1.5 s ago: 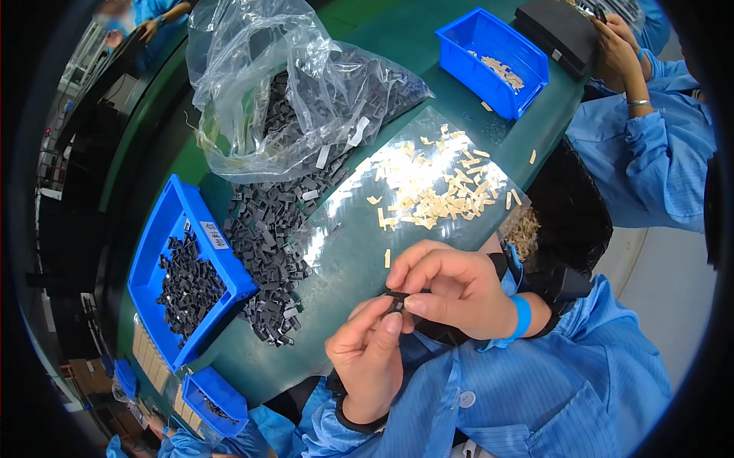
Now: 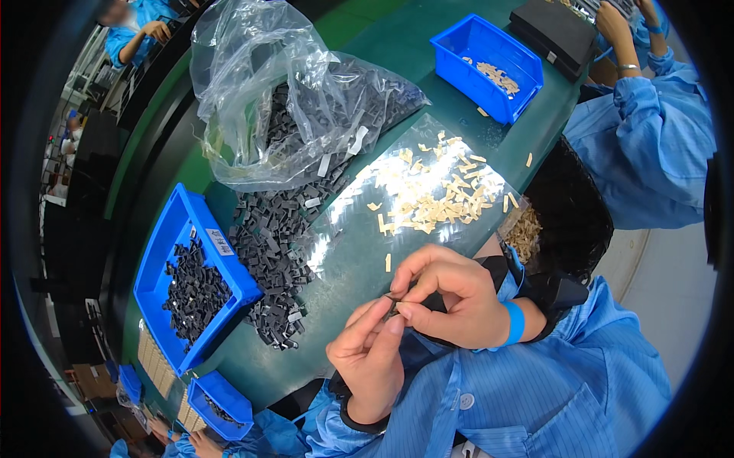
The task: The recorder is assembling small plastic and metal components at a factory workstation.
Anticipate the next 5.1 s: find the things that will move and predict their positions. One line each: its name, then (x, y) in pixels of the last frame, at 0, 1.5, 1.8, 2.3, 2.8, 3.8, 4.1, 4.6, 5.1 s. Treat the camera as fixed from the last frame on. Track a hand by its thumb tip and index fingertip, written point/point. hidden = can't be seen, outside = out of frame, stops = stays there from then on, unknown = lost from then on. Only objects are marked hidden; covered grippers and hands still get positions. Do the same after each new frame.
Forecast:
small black plastic part: (395, 302) hidden hidden hidden (177, 385) hidden hidden hidden hidden
clear plastic sheet with paper scraps: (407, 206) (407, 206) (407, 206) (407, 206) (407, 206) (426, 193) (427, 195) (443, 213) (437, 206)
left hand: (397, 322)/(383, 297) (391, 330)/(384, 295) (404, 303)/(415, 272) (403, 298)/(421, 286) (189, 392)/(168, 378) (390, 251)/(370, 205) (394, 259)/(363, 212) (417, 300)/(359, 266) (407, 240)/(392, 221)
right hand: (390, 326)/(391, 317) (390, 333)/(398, 326) (425, 280)/(433, 278) (451, 287)/(446, 280) (465, 217)/(469, 207) unknown

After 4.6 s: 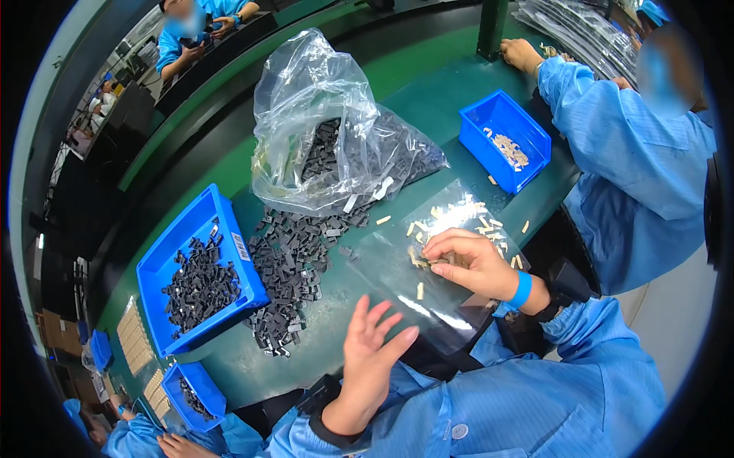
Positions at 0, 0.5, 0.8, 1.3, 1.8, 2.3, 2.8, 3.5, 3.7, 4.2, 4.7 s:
clear plastic sheet with paper scraps: (442, 263) (438, 257) (456, 251) (511, 330) (580, 288) (550, 294) hidden hidden hidden hidden hidden
small beige adhesive strip: hidden hidden hidden hidden hidden hidden (445, 403) (396, 383) (402, 377) (418, 362) (432, 347)
left hand: (406, 332)/(360, 296) (407, 280)/(397, 263) (455, 263)/(443, 242) (498, 327)/(488, 298) (531, 298)/(493, 274) (474, 324)/(471, 301) (436, 419)/(449, 396) (395, 390)/(402, 378) (399, 378)/(400, 368) (404, 373)/(412, 364) (419, 360)/(437, 346)
right hand: (433, 267)/(433, 251) (431, 260)/(431, 245) (464, 247)/(466, 239) (527, 308)/(522, 307) (619, 288)/(620, 284) (578, 318)/(580, 314) (475, 397)/(472, 394) (414, 390)/(408, 383) (407, 376)/(401, 368) (518, 272)/(527, 272) (486, 349)/(488, 331)

